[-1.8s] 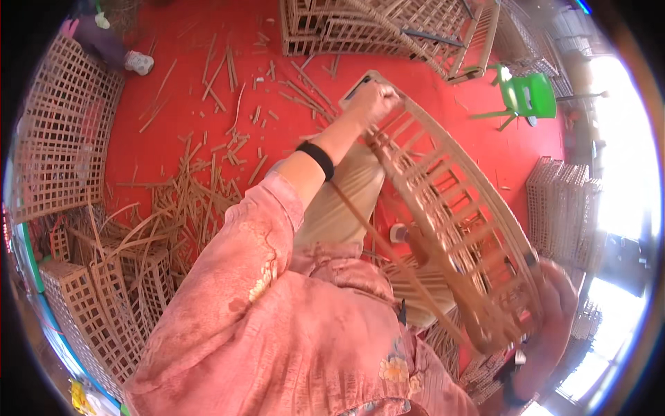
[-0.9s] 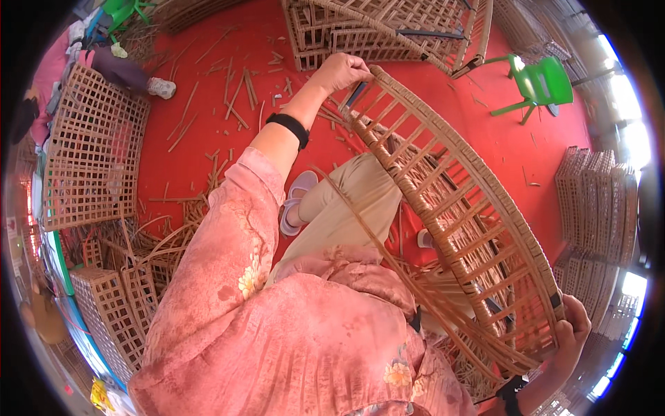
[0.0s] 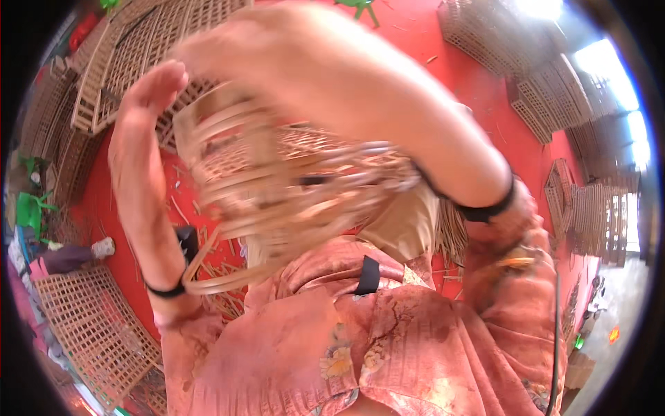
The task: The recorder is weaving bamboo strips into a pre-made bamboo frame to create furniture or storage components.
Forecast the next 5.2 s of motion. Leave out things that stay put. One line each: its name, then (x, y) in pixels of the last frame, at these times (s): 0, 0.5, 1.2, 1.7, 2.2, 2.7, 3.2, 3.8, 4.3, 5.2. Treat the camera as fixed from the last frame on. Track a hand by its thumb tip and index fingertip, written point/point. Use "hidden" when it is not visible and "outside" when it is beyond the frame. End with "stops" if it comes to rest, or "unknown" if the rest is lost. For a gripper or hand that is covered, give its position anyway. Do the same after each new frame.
woven bamboo lattice frame: (281, 161) (267, 123) (281, 138) (319, 140) (359, 141) (333, 132) (326, 128) (319, 126) stops
long bamboo weaving strips: (281, 218) (281, 218) (395, 99) (381, 136) (323, 195) (323, 195) (291, 158) (222, 74) (203, 151) (201, 173)
left hand: (131, 111)/(165, 81) (109, 183)/(119, 183) (389, 75)/(366, 73) (415, 85)/(370, 114) (224, 116)/(250, 160) (188, 129)/(216, 152) (178, 139)/(195, 142) (49, 214)/(75, 214) (68, 227)/(79, 223) (218, 208)/(235, 213)
right hand: (219, 101)/(184, 90) (440, 79)/(442, 77) (403, 102)/(391, 102) (449, 134)/(437, 134) (490, 187)/(472, 181) (337, 179)/(333, 169) (310, 188)/(310, 183) (445, 122)/(437, 123) (392, 150)/(389, 151) (322, 144)/(314, 154)

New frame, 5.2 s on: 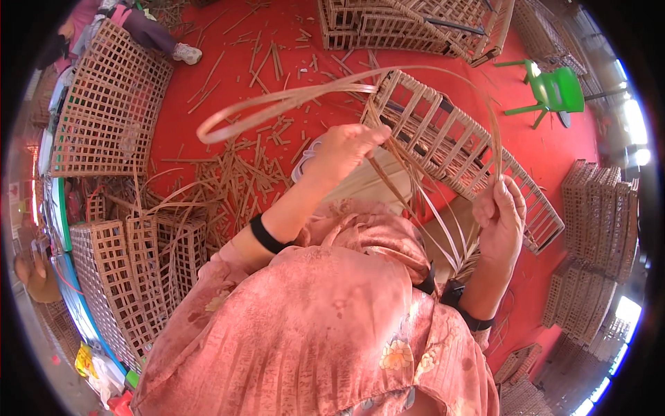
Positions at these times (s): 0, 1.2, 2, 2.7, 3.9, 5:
long bamboo weaving strips: (343, 83) (339, 91) (493, 256) (459, 281) (461, 251) (397, 155)
left hand: (376, 126)/(376, 143) (347, 107)/(345, 103) (497, 271)/(507, 255) (510, 316)/(507, 304) (506, 291)/(487, 295) (355, 127)/(320, 144)
right hand: (503, 181)/(489, 179) (429, 206)/(426, 207) (546, 352)/(542, 351) (503, 392)/(506, 387) (475, 320)/(463, 304) (517, 220)/(510, 212)

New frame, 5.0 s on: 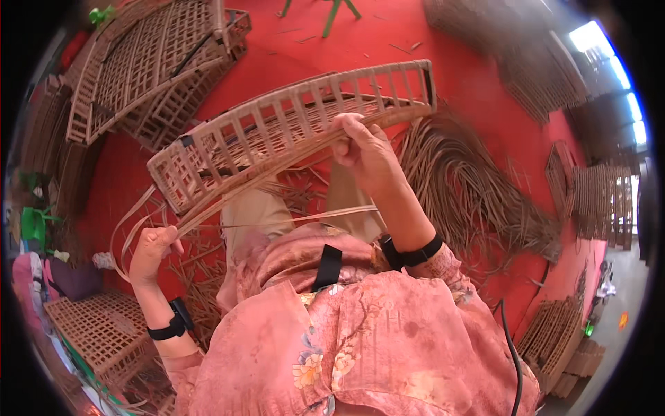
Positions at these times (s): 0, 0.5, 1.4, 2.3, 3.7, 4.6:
long bamboo weaving strips: (265, 172) (213, 189) (132, 234) (139, 220) (167, 199) (173, 193)
left hand: (174, 225)/(179, 252) (204, 188)/(213, 191) (207, 226)/(205, 219) (178, 186)/(174, 181) (225, 156)/(222, 150) (233, 149)/(232, 151)
right hand: (349, 118)/(336, 122) (216, 179)/(215, 180) (208, 203)/(207, 195) (198, 176)/(206, 175) (259, 149)/(254, 129) (274, 183)/(261, 168)

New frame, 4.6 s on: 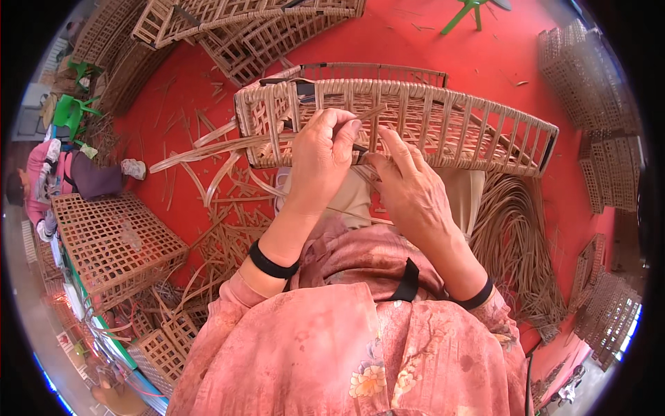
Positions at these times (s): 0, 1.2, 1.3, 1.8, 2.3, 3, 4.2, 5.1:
long bamboo weaving strips: (260, 140) (258, 141) (257, 141) (253, 143) (228, 150) (290, 136) (343, 127) (396, 126)
left hand: (355, 123)/(351, 123) (356, 122)/(351, 124) (351, 120)/(348, 121) (356, 127)/(351, 123) (299, 95)/(299, 91) (406, 134)/(405, 135) (437, 125)/(433, 114) (476, 132)/(469, 130)
right hand: (387, 181)/(379, 159) (367, 186)/(385, 191) (373, 172)/(390, 179) (380, 121)/(385, 110) (386, 124)/(385, 125) (456, 140)/(452, 136) (466, 130)/(461, 123) (502, 137)/(491, 140)

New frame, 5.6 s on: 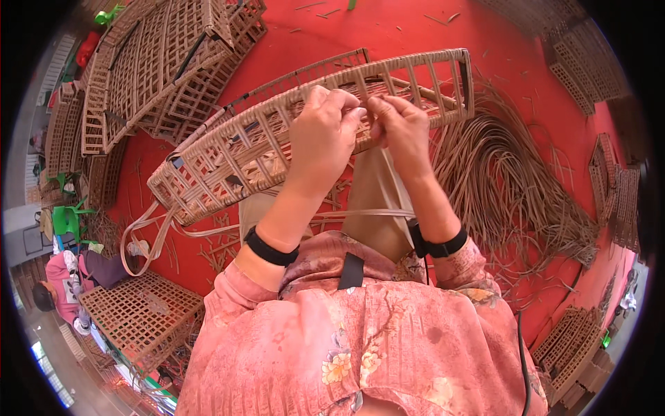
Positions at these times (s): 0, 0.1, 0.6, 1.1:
woven bamboo lattice frame: (306, 130) (300, 130) (296, 125) (295, 124)
left hand: (355, 111)/(350, 104) (357, 112)/(355, 102) (382, 118)/(376, 120) (369, 111)/(359, 117)
right hand: (369, 103)/(366, 107) (366, 112)/(366, 110) (431, 99)/(425, 94) (390, 90)/(381, 99)

